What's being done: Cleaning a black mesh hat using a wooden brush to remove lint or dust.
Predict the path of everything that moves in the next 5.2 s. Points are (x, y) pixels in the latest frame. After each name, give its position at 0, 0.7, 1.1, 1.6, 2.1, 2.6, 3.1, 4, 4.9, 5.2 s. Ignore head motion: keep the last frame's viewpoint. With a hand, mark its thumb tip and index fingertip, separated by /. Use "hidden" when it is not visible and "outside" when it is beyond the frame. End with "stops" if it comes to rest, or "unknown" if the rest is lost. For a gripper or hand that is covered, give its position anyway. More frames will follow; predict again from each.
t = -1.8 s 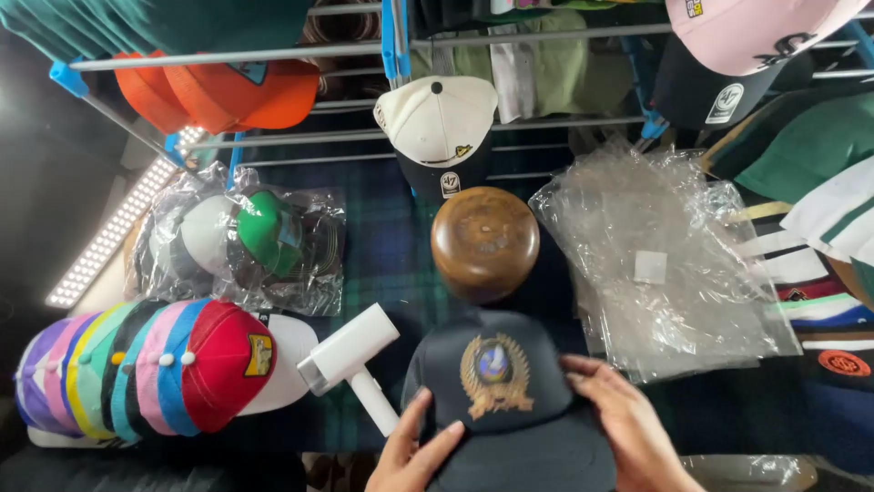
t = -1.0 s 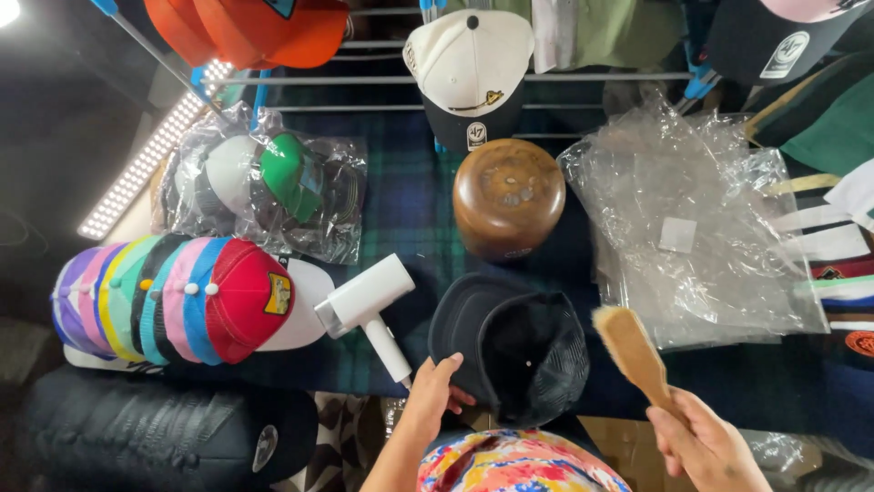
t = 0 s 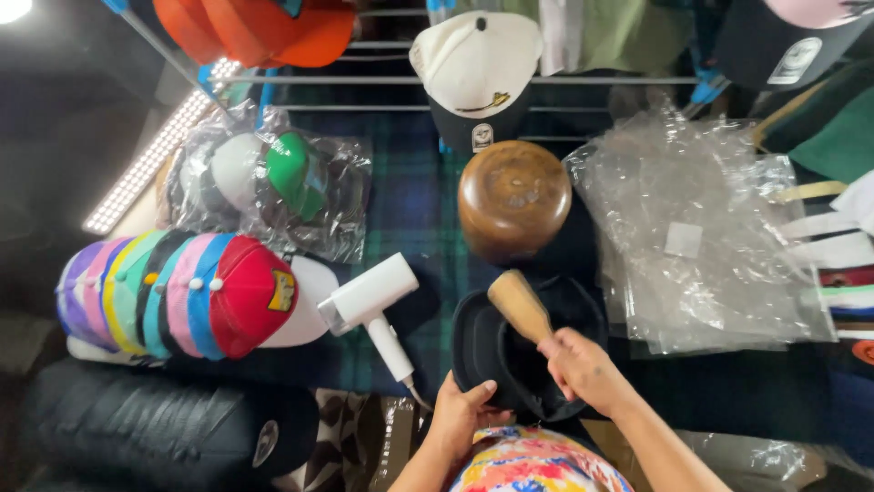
wooden brush: (527, 316) (523, 308) (506, 376) (500, 371) (497, 383) (505, 371) (510, 349) (523, 311) (493, 375) (493, 368)
left hand: (493, 383)/(482, 369) (501, 383)/(491, 371) (501, 390)/(495, 376) (501, 390)/(493, 375) (505, 395)/(509, 391) (500, 386)/(492, 377) (479, 375)/(473, 368) (503, 392)/(493, 379) (500, 389)/(507, 382) (495, 389)/(488, 378)
right hand: (542, 344)/(552, 361) (539, 345)/(551, 364) (532, 387)/(543, 397) (527, 384)/(540, 392) (524, 391)/(536, 400) (533, 388)/(540, 401) (535, 371)/(545, 387) (542, 339)/(545, 355) (520, 387)/(531, 395) (518, 380)/(529, 386)

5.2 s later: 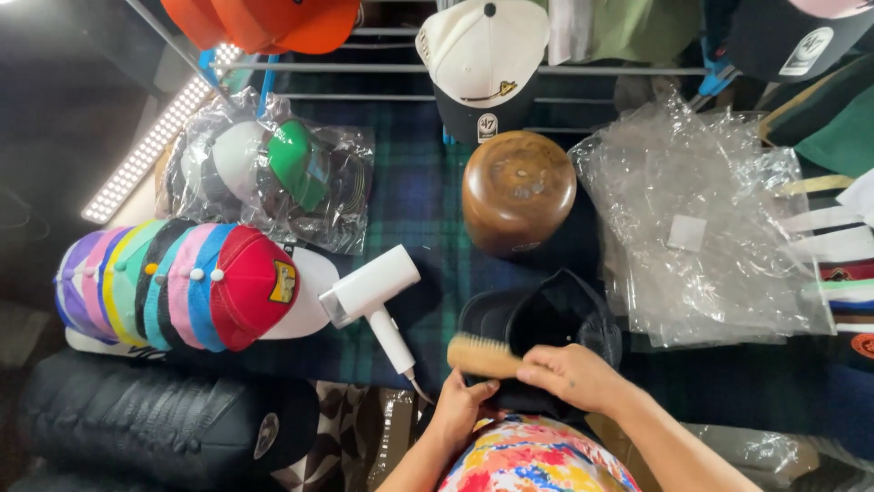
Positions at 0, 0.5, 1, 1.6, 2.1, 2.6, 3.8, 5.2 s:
black mesh cap with gold emblem: (539, 336) (542, 340) (544, 341) (535, 352) (532, 354) (531, 353) (544, 347) (502, 318)
wooden brush: (496, 361) (492, 361) (495, 357) (544, 297) (553, 301) (549, 301) (509, 321) (592, 331)
left hand: (496, 383)/(490, 371) (499, 384)/(494, 372) (499, 382)/(493, 368) (500, 383)/(489, 375) (497, 380)/(487, 370) (497, 382)/(487, 372) (501, 382)/(493, 367) (478, 346)/(477, 336)
right hand: (521, 373)/(531, 379) (520, 375)/(527, 384) (520, 370)/(528, 378) (554, 323)/(561, 344) (562, 328)/(568, 352) (560, 328)/(558, 349) (535, 347)/(537, 359) (597, 358)/(602, 392)

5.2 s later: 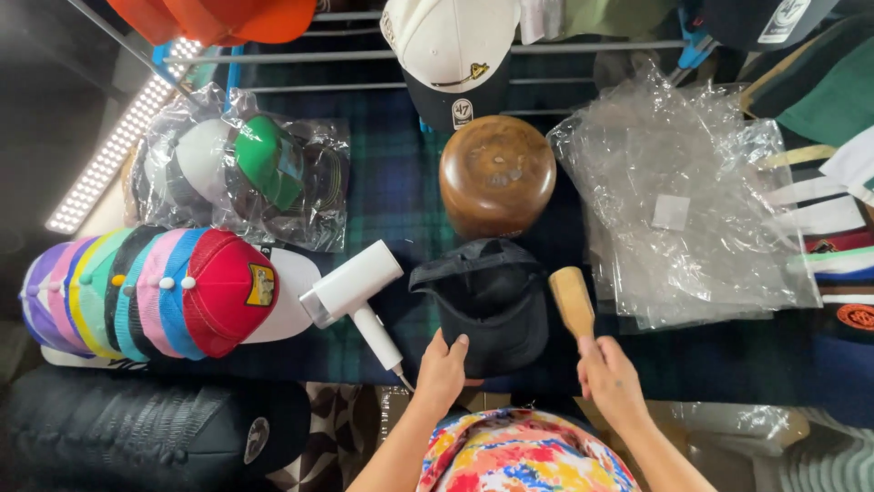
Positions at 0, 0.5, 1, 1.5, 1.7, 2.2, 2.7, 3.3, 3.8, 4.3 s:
wooden brush: (576, 312) (577, 320) (569, 328) (574, 321) (532, 342) (545, 358) (550, 346) (580, 318) (558, 328) (537, 357)
left hand: (461, 335)/(460, 324) (464, 333)/(441, 325) (463, 333)/(438, 327) (464, 332)/(467, 325) (462, 335)/(468, 323) (461, 335)/(469, 327) (462, 335)/(466, 327) (461, 329)/(466, 325) (473, 332)/(458, 328) (465, 331)/(473, 326)
right hand: (582, 338)/(588, 373) (583, 352)/(580, 369) (581, 356)/(588, 383) (584, 351)/(586, 375) (554, 371)/(557, 381) (568, 384)/(572, 395) (572, 373)/(578, 389) (589, 348)/(589, 366) (576, 356)/(585, 387) (562, 385)/(568, 395)

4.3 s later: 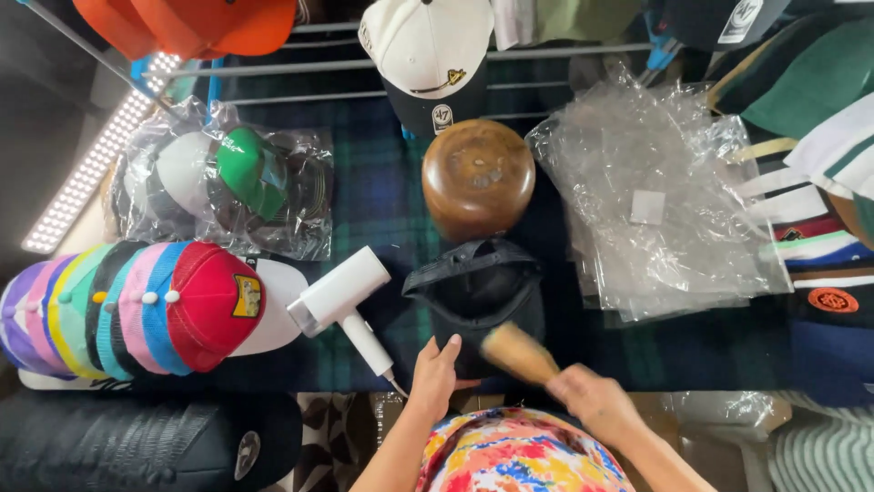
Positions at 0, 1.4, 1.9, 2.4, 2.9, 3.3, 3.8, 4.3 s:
black mesh cap with gold emblem: (478, 305) (500, 314) (490, 320) (496, 313) (495, 320) (507, 323) (506, 325) (489, 334)
wooden brush: (527, 358) (484, 330) (510, 324) (498, 333) (531, 323) (540, 304) (487, 339) (540, 326)
left hand: (455, 335)/(463, 330) (477, 364)/(478, 355) (466, 361)/(466, 349) (468, 359)/(469, 349) (466, 360)/(469, 349) (468, 362)/(470, 344) (473, 368)/(474, 353) (457, 363)/(460, 349)
right hand: (552, 384)/(559, 394) (507, 351)/(501, 340) (533, 344)/(508, 326) (525, 351)/(509, 333) (557, 337)/(545, 332) (561, 323)/(554, 316) (516, 355)/(502, 343) (566, 343)/(559, 331)

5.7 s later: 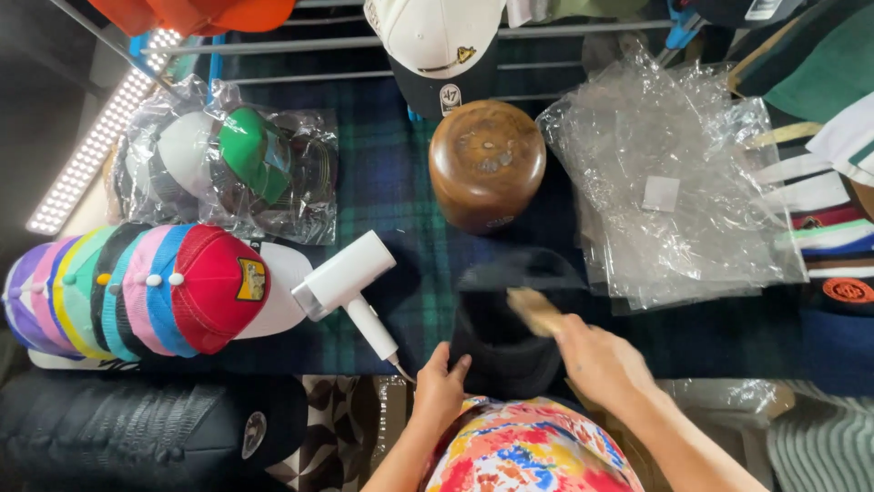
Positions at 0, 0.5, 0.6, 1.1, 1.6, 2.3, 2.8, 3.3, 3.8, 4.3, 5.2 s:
black mesh cap with gold emblem: (513, 320) (497, 320) (504, 334) (496, 309) (494, 312) (492, 304) (495, 326) (493, 318) (491, 308) (487, 308) (491, 320)
wooden brush: (539, 314) (490, 331) (531, 312) (548, 293) (517, 318) (494, 351) (543, 307) (536, 307) (498, 353) (530, 320) (547, 307)
left hand: (468, 357)/(456, 348) (457, 349)/(450, 350) (447, 348)/(428, 360) (462, 360)/(463, 359) (446, 340)/(438, 329) (451, 322)/(445, 323) (440, 323)/(433, 307) (452, 340)/(441, 324) (454, 334)/(456, 346) (454, 336)/(456, 339) (451, 338)/(452, 334)
right hand: (561, 336)/(571, 337) (517, 360)/(513, 345) (564, 334)/(566, 334) (561, 323)/(562, 332) (532, 350)/(531, 353) (513, 376)/(519, 380) (554, 337)/(562, 346) (549, 334)/(556, 345) (520, 379)/(528, 379) (546, 356)/(549, 357) (557, 336)/(570, 349)

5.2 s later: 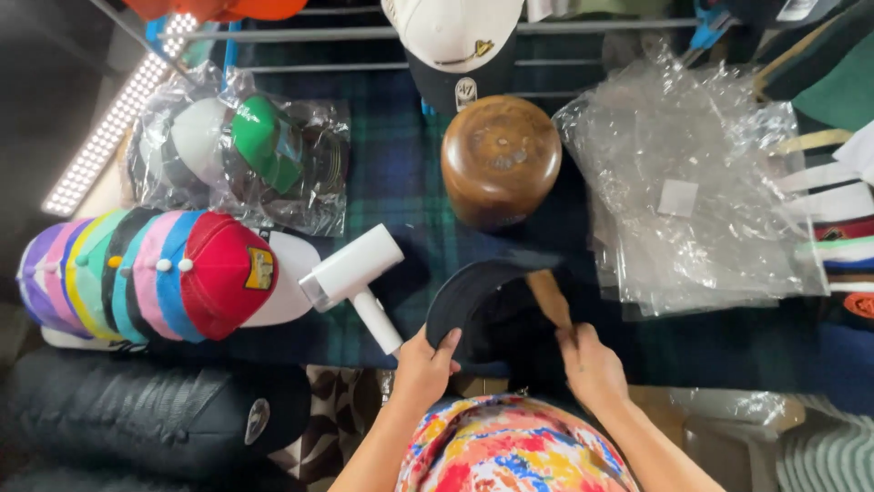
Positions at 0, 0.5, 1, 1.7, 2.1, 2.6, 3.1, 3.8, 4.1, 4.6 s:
black mesh cap with gold emblem: (494, 314) (489, 302) (490, 301) (488, 296) (488, 302) (519, 303) (528, 279) (521, 289) stops
wooden brush: (552, 302) (521, 321) (496, 346) (526, 302) (530, 292) (517, 361) (515, 320) (505, 366) (497, 355) (504, 359)
left hand: (454, 332)/(455, 328) (451, 324)/(451, 325) (452, 322)/(454, 322) (452, 325)/(452, 324) (446, 318)/(446, 313) (474, 290)/(454, 261) (491, 272)/(481, 265) (494, 270)/(479, 271) (497, 271)/(480, 275) (499, 269)/(486, 272)
right hand: (561, 331)/(573, 345) (549, 362)/(545, 353) (516, 376)/(527, 380) (547, 334)/(560, 339) (542, 325)/(557, 332) (549, 374)/(554, 370) (534, 355)/(537, 352) (540, 387)/(538, 376) (525, 374)/(521, 362) (536, 377)/(531, 366)

